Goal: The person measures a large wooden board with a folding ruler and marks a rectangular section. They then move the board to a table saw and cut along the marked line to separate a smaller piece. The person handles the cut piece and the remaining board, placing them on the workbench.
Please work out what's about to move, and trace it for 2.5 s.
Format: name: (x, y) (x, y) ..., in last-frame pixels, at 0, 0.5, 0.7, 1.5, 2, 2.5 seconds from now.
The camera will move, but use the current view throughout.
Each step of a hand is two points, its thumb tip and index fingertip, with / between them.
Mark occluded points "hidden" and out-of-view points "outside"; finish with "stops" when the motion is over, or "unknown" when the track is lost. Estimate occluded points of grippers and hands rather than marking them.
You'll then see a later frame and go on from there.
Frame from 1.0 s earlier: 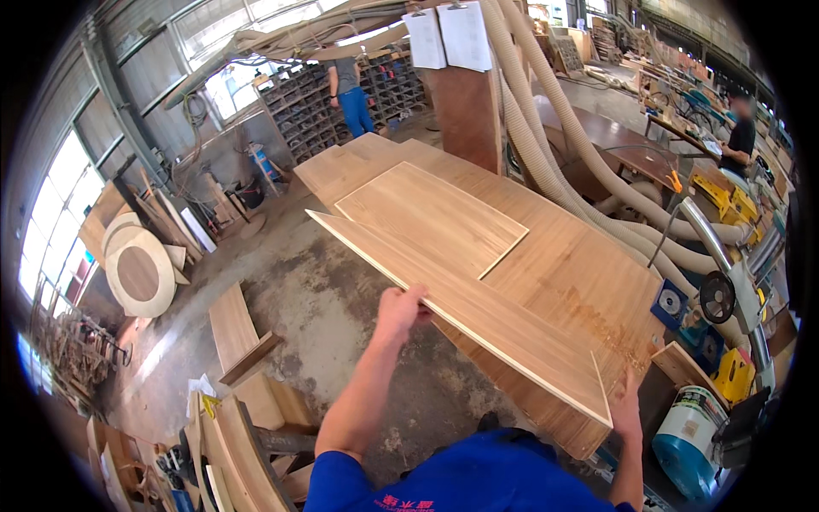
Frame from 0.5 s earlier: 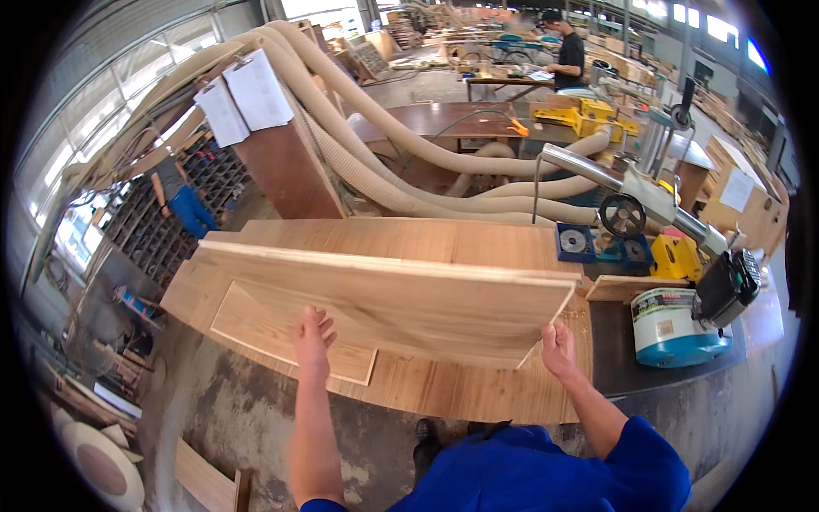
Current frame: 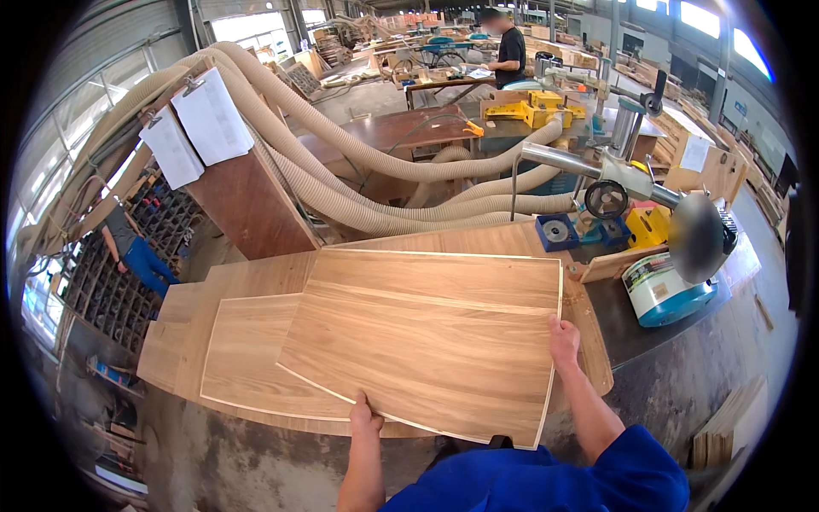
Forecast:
large wooden panel with pale edging: (429, 335) (379, 351) (362, 352) (362, 352) (362, 352) hidden
left hand: (358, 390)/(368, 387) (314, 410)/(324, 408) (325, 426)/(329, 435) (423, 447)/(420, 452) (515, 476)/(510, 476) (544, 430)/(536, 432)
right hand: (551, 317)/(554, 336) (481, 312)/(484, 325) (474, 326)/(478, 336) (492, 429)/(494, 430) (591, 482)/(588, 483) outside

